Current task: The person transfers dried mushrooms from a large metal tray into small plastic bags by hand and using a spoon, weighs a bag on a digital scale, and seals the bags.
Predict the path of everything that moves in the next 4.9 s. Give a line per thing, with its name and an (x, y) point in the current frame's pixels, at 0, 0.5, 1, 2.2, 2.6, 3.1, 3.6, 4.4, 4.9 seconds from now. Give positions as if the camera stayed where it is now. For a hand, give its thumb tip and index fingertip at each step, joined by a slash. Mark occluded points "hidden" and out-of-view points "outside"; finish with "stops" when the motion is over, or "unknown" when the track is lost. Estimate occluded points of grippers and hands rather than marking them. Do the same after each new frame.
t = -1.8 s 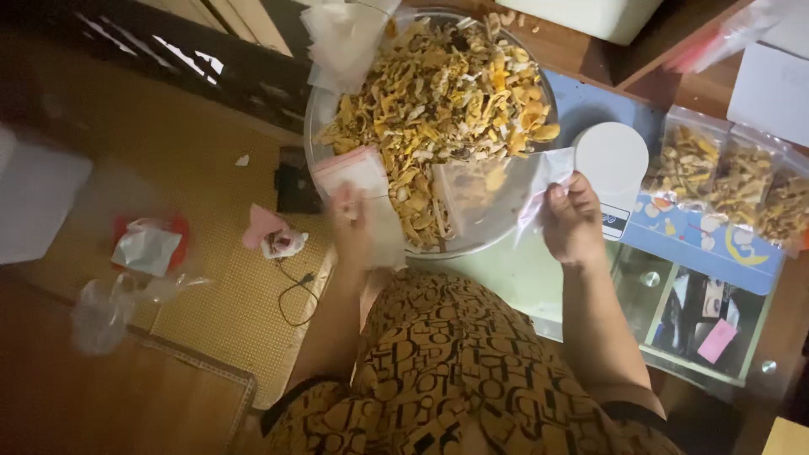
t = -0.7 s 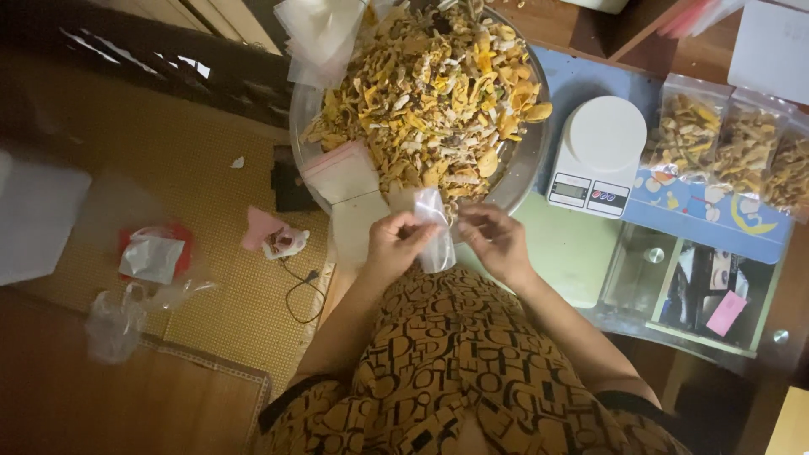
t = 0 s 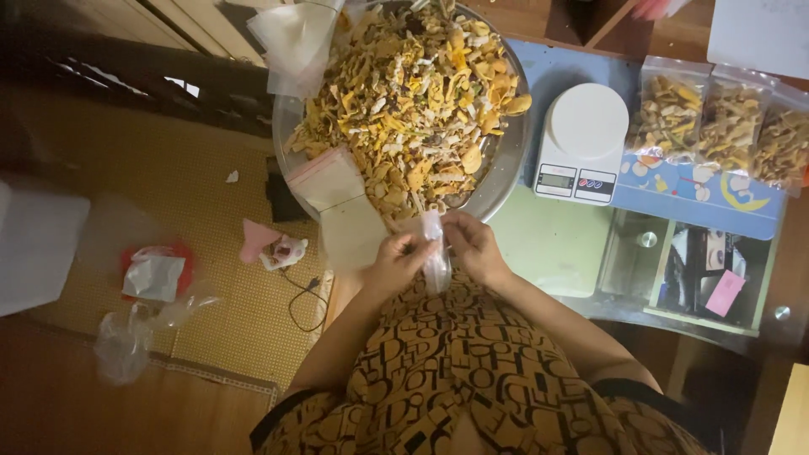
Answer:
small clear zip bag: (434, 250) (417, 242) (419, 245) (387, 259) (396, 266) (397, 268) (400, 264) (412, 252) (429, 224)
metal spoon: hidden hidden hidden hidden (490, 142) (486, 153) (485, 187) stops
left hand: (437, 246)/(424, 260) (426, 228)/(413, 255) (433, 232)/(410, 259) (367, 240)/(381, 239) (375, 245)/(390, 241) (380, 250)/(394, 245) (381, 245)/(392, 238) (399, 230)/(404, 218) (420, 203)/(420, 194)
right hand: (448, 227)/(437, 224) (418, 255)/(421, 233) (429, 256)/(423, 247) (465, 208)/(461, 189) (482, 159)/(495, 158) (485, 155)/(489, 153) (511, 171)/(504, 163) (510, 177)/(506, 170) (521, 178)/(519, 166)

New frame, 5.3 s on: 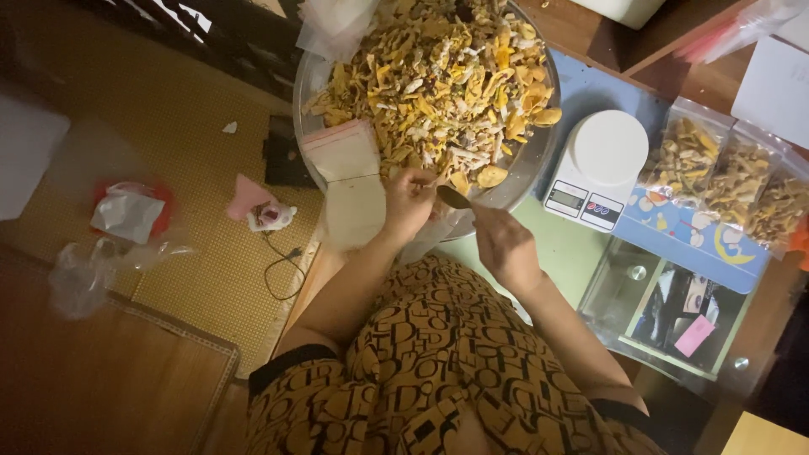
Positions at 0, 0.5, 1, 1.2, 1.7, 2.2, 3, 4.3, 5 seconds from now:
small clear zip bag: (432, 222) (396, 225) (396, 231) (404, 229) (417, 219) (435, 212) (434, 217) (432, 216) (405, 211)
metal spoon: (465, 203) (534, 172) (498, 177) (490, 172) (488, 168) (495, 187) (466, 192) (491, 196) (517, 194)
left hand: (434, 185)/(433, 178) (372, 209)/(378, 195) (372, 217)/(379, 205) (383, 216)/(390, 201) (398, 201)/(404, 187) (430, 179)/(426, 170) (431, 188)/(433, 174) (419, 197)/(424, 185) (389, 188)/(396, 179)
right hand: (473, 218)/(470, 206) (548, 176)/(547, 167) (506, 172)/(504, 161) (513, 167)/(512, 160) (525, 169)/(522, 162) (536, 182)/(531, 172) (485, 192)/(481, 181) (522, 186)/(515, 177) (543, 186)/(541, 179)

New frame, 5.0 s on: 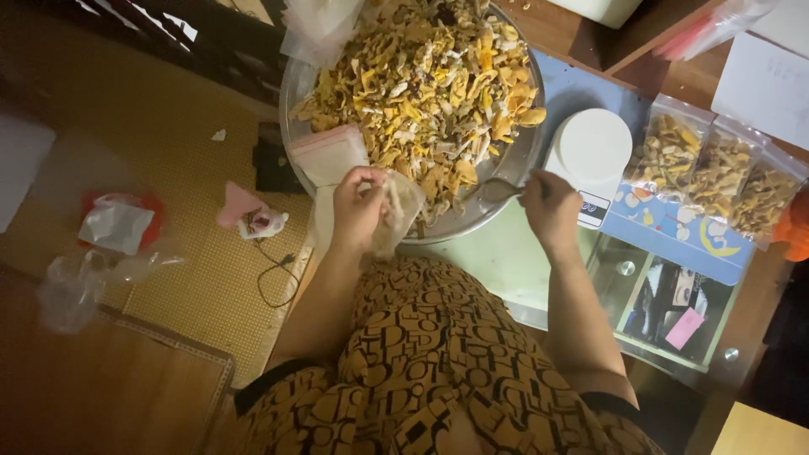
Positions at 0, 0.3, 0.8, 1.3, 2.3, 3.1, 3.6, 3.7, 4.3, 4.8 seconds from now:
small clear zip bag: (397, 211) (393, 211) (392, 213) (413, 206) (389, 213) (394, 216) (412, 206) (413, 206) (376, 217) (375, 214)
metal spoon: (508, 191) (497, 176) (472, 181) (503, 169) (514, 174) (477, 165) (492, 174) (481, 177) (501, 171) (471, 189)
left hand: (381, 188)/(387, 179) (369, 192)/(378, 183) (368, 199)/(377, 187) (396, 179)/(401, 170) (376, 198)/(380, 186) (382, 200)/(385, 186) (397, 186)/(397, 174) (398, 186)/(399, 174) (358, 199)/(359, 184) (353, 200)/(355, 184)
right hand: (533, 182)/(531, 175) (508, 176)/(506, 168) (496, 175)/(495, 168) (539, 164)/(536, 158) (529, 172)/(531, 162) (506, 162)/(506, 153) (530, 162)/(525, 159) (508, 168)/(504, 161) (520, 167)/(521, 160) (480, 179)/(480, 172)

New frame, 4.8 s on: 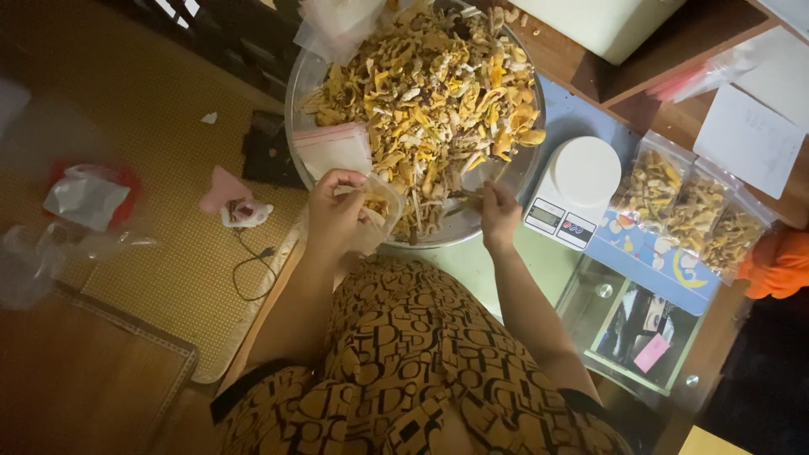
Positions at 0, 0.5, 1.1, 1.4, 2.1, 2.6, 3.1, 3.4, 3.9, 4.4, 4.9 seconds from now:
small clear zip bag: (379, 212) (394, 214) (415, 218) (413, 217) (366, 212) (386, 210) (417, 212) (423, 213) (421, 201) (423, 201) (478, 212)
metal spoon: (470, 198) (481, 184) (457, 195) (445, 195) (470, 203) (475, 189) (475, 187) (458, 192) (498, 201) (461, 214) (469, 211)
left hand: (359, 197)/(362, 181) (386, 194)/(388, 182) (409, 184)/(412, 175) (408, 182)/(409, 176) (346, 191)/(341, 179) (369, 194)/(367, 177) (411, 184)/(412, 171) (415, 178)/(414, 173) (404, 181)/(401, 166) (410, 178)/(413, 154) (476, 218)/(487, 166)
right hand: (480, 189)/(480, 183) (512, 180)/(510, 175) (484, 194)/(479, 185) (470, 215)/(463, 207) (485, 199)/(484, 193) (515, 187)/(512, 183) (522, 178)/(519, 180) (478, 214)/(477, 205) (531, 206)/(532, 197) (486, 219)/(489, 213) (484, 207)/(469, 197)

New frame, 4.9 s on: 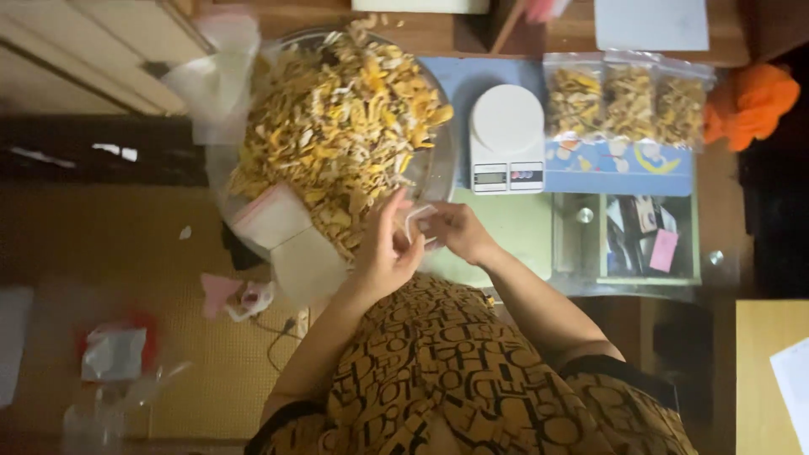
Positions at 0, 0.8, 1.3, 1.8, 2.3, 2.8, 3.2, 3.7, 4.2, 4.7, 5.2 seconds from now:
small clear zip bag: (417, 227) (506, 144) (506, 146) (506, 146) (514, 123) (433, 235) (419, 264) (409, 266) (410, 276) (416, 284) (416, 285)
left hand: (419, 233)/(403, 187) (356, 255)/(344, 227) (352, 258)/(343, 230) (356, 260)/(350, 235) (354, 259)/(348, 236) (388, 243)/(377, 204) (387, 266)/(405, 247) (368, 249)/(379, 246) (387, 259)/(396, 252) (385, 266)/(395, 259) (412, 268)/(414, 263)
right hand: (430, 217)/(415, 212) (527, 193)/(534, 179) (516, 240)/(520, 231) (507, 187)/(499, 193) (509, 150)/(514, 149) (472, 208)/(471, 209) (468, 243)/(466, 241) (439, 259)/(440, 237) (446, 259)/(447, 253) (456, 258)/(454, 254) (436, 271)/(435, 266)

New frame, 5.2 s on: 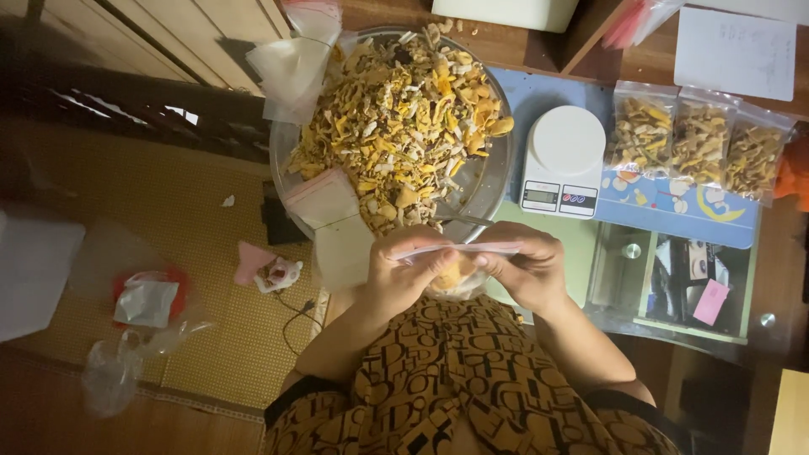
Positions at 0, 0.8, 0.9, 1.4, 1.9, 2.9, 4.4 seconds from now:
left hand: (453, 252)/(455, 247) (453, 251)/(453, 247) (451, 251)/(453, 247) (453, 254)/(457, 251) (441, 250)/(447, 243) (452, 255)/(459, 249) (439, 253)/(439, 247)

